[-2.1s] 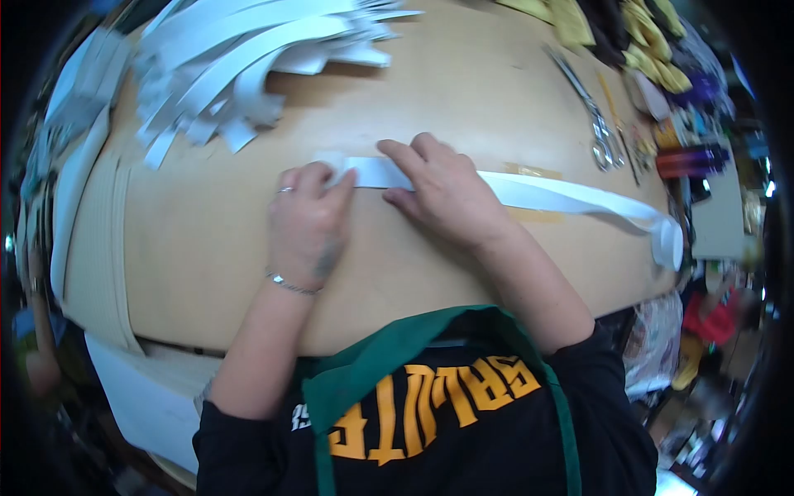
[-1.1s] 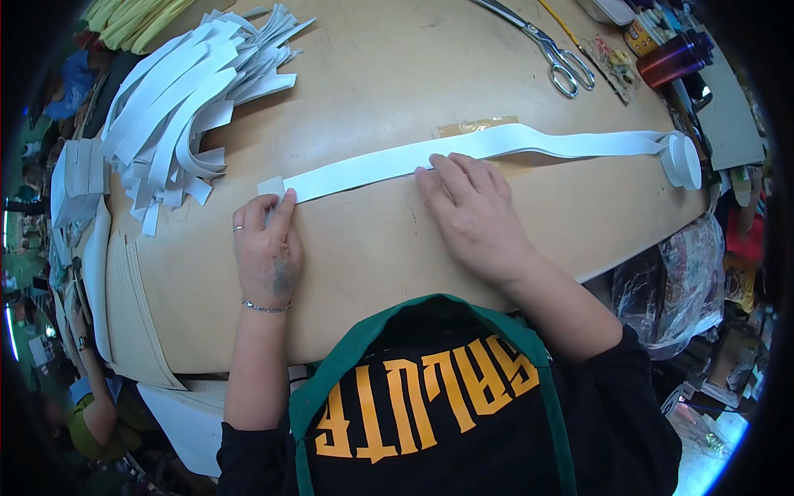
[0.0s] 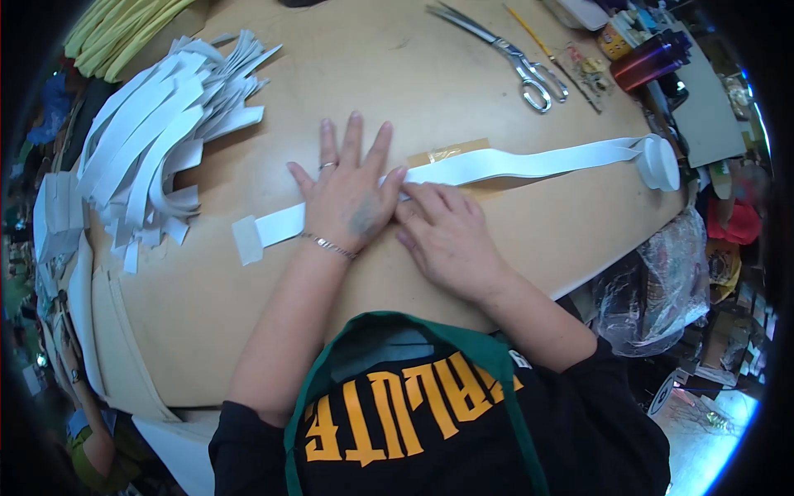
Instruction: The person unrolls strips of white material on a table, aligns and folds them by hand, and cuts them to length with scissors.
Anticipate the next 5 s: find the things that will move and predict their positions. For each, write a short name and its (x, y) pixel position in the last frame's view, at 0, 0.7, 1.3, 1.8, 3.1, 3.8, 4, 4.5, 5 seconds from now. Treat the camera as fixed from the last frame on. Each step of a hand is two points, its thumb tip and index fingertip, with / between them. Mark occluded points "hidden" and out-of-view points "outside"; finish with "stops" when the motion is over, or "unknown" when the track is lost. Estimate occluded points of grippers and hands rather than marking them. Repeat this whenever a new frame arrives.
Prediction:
silver scissors: (511, 53) (519, 57) (490, 320) (470, 295) (470, 275) (468, 265) (480, 265) (503, 53) (508, 59)
long doubled white strip: (459, 169) (472, 158) (467, 167) hidden hidden hidden (536, 157) (536, 157) (564, 131)
left hand: (396, 173)/(381, 129) (403, 174)/(382, 128) (416, 187)/(383, 126) unknown
right hand: (401, 236)/(399, 201) (531, 85)/(542, 91) (496, 362)/(499, 367) (472, 332)/(478, 349) (481, 309)/(480, 340) (456, 303)/(476, 334) (489, 313)/(490, 332) (528, 88)/(537, 79) (479, 139)/(470, 119)

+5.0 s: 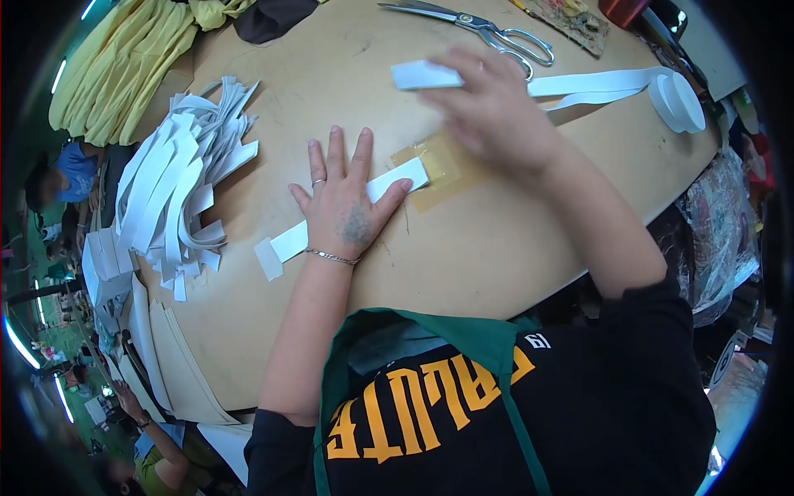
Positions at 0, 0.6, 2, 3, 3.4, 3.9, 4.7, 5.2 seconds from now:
long doubled white strip: (540, 88) (513, 95) (556, 91) (576, 105) (520, 150) (532, 146) (495, 172) (516, 162)
right hand: (452, 121)/(435, 104) (419, 187)/(418, 163) (466, 110)/(450, 96) (665, 129)/(673, 96) (595, 132)/(584, 75) (544, 153)/(537, 127) (537, 149)/(545, 125) (419, 227)/(404, 201)

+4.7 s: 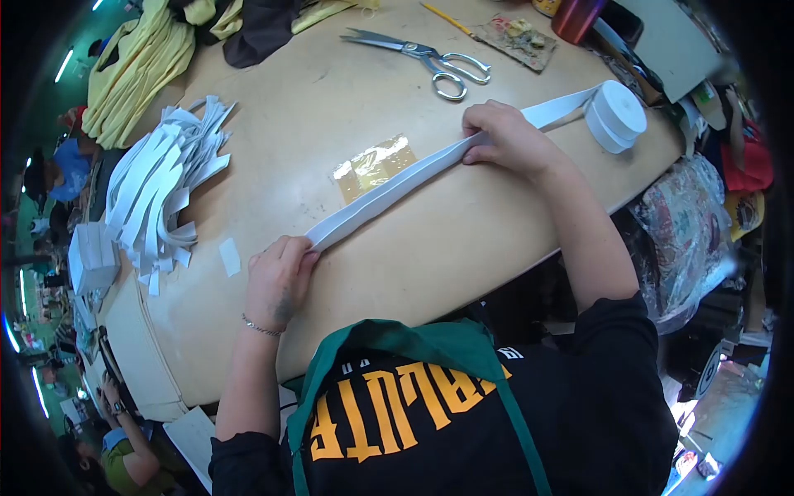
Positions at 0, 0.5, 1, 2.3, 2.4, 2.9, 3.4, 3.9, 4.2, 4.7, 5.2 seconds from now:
long doubled white strip: (416, 177) (432, 164) (362, 206) (362, 211) (361, 211) (364, 211) (375, 204) (357, 188) (367, 187) (382, 178) (409, 159)
roll of white strip: (619, 113) (619, 113) (619, 113) (619, 113) (619, 113) (619, 113) (619, 113) (619, 113) (619, 113) (595, 102) (641, 106)
left hand: (312, 257)/(306, 249) (301, 257)/(297, 250) (277, 265)/(274, 254) (284, 262)/(285, 247) (281, 262)/(287, 247) (276, 255)/(290, 241) (266, 246)/(284, 247) (233, 234)/(252, 239) (199, 260)/(214, 263) (205, 268)/(220, 274) (213, 265)/(230, 268)
right hand: (466, 159)/(472, 136) (352, 229)/(340, 206) (301, 251)/(299, 240) (288, 253)/(293, 242) (288, 249)/(296, 239) (284, 245)/(297, 239) (285, 254)/(301, 237) (445, 159)/(455, 141) (479, 160)/(481, 136) (606, 135)/(584, 84) (638, 123)/(651, 88)

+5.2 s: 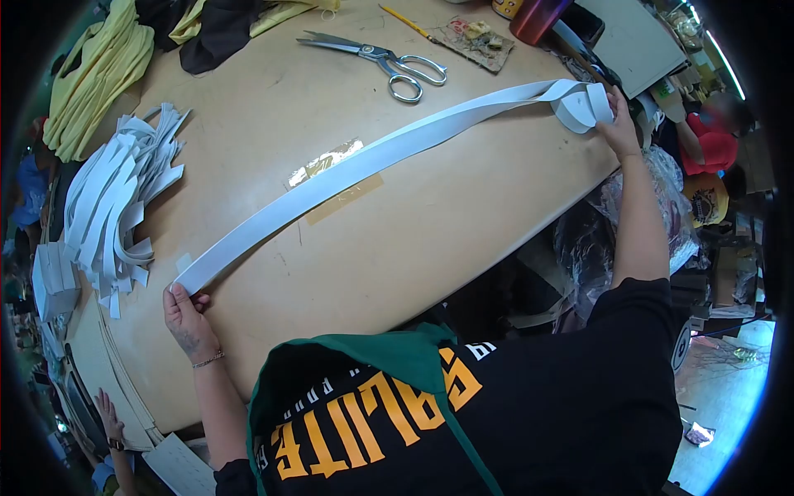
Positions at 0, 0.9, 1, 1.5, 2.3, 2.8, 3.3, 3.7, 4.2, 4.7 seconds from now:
long doubled white strip: (366, 162) (375, 159) (371, 162) (338, 182) (262, 229) (255, 228) (341, 178) (376, 158) (388, 151) (388, 150)
roll of white strip: (598, 103) (592, 79) (578, 84) (581, 91) (574, 98) (574, 98) (574, 98) (579, 93) stops
left hand: (172, 283)/(189, 285) (174, 284)/(191, 286) (174, 283)/(191, 287) (175, 284)/(193, 283) (188, 279)/(198, 275) (189, 273)/(193, 265) (181, 272)/(181, 267) (180, 283)/(181, 279) stops
right hand: (594, 119)/(609, 86) (583, 82)/(611, 79) (566, 94)/(597, 86) (536, 95)/(577, 76) (195, 269)/(202, 265) (195, 257)/(202, 257) (416, 76)/(404, 27) (589, 116)/(577, 63) (561, 82)/(585, 84) (569, 84)/(571, 56)

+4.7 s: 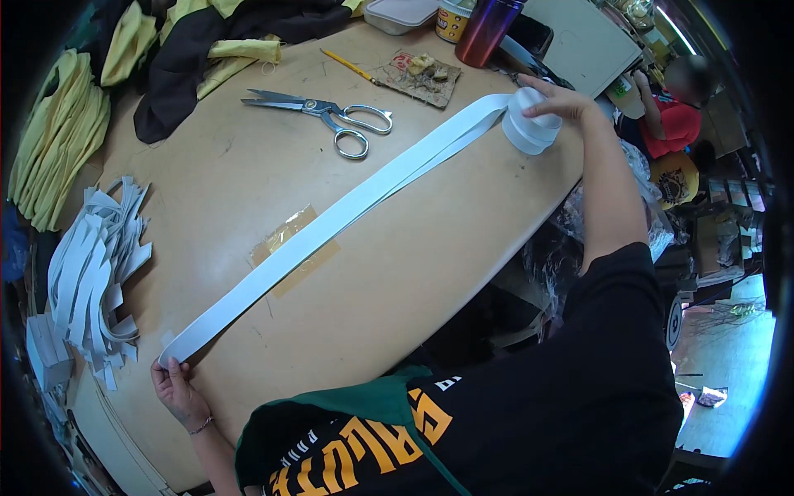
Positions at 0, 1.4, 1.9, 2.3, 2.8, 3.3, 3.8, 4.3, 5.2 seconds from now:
long doubled white strip: (339, 218) (339, 215) (335, 215) (331, 215) (303, 240) (246, 301) (219, 326) (229, 318) (274, 269)
left hand: (167, 359)/(167, 356) (168, 358)/(168, 355) (167, 358)/(168, 355) (167, 356)/(168, 352) (170, 357)/(166, 352) (165, 369)/(162, 360) (167, 360)/(173, 353) (172, 366)/(176, 357) (173, 348)/(180, 345)
right hand: (520, 107)/(520, 74) (528, 128)/(509, 86) (515, 116)/(519, 82) (513, 113)/(520, 85) (502, 109)/(511, 66) (172, 352)/(176, 341) (182, 352)/(183, 341) (187, 358)/(187, 346) (354, 209)/(354, 192)

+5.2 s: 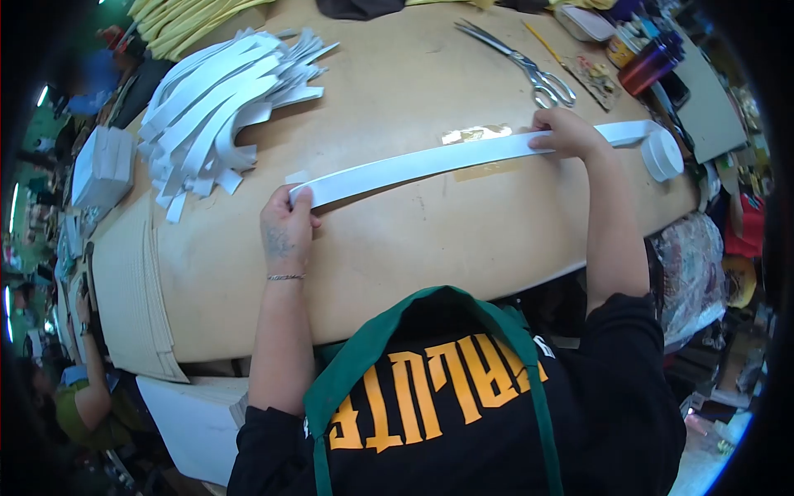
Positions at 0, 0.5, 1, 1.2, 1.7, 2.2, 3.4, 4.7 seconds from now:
long doubled white strip: (465, 155) (430, 156) (429, 159) (431, 160) (430, 153) (428, 152) (415, 153) (398, 155)
left hand: (306, 185)/(311, 189) (305, 181)/(317, 179) (310, 184)/(320, 183) (291, 190)/(293, 186) (309, 204)/(306, 200) (315, 206)/(303, 181) (311, 202)/(305, 179) (300, 205)/(298, 197)
right hand: (538, 146)/(539, 134) (325, 204)/(315, 180) (332, 198)/(322, 177) (336, 199)/(331, 186) (336, 188)/(330, 177) (340, 189)/(326, 183) (328, 191)/(320, 183) (329, 191)/(321, 184)

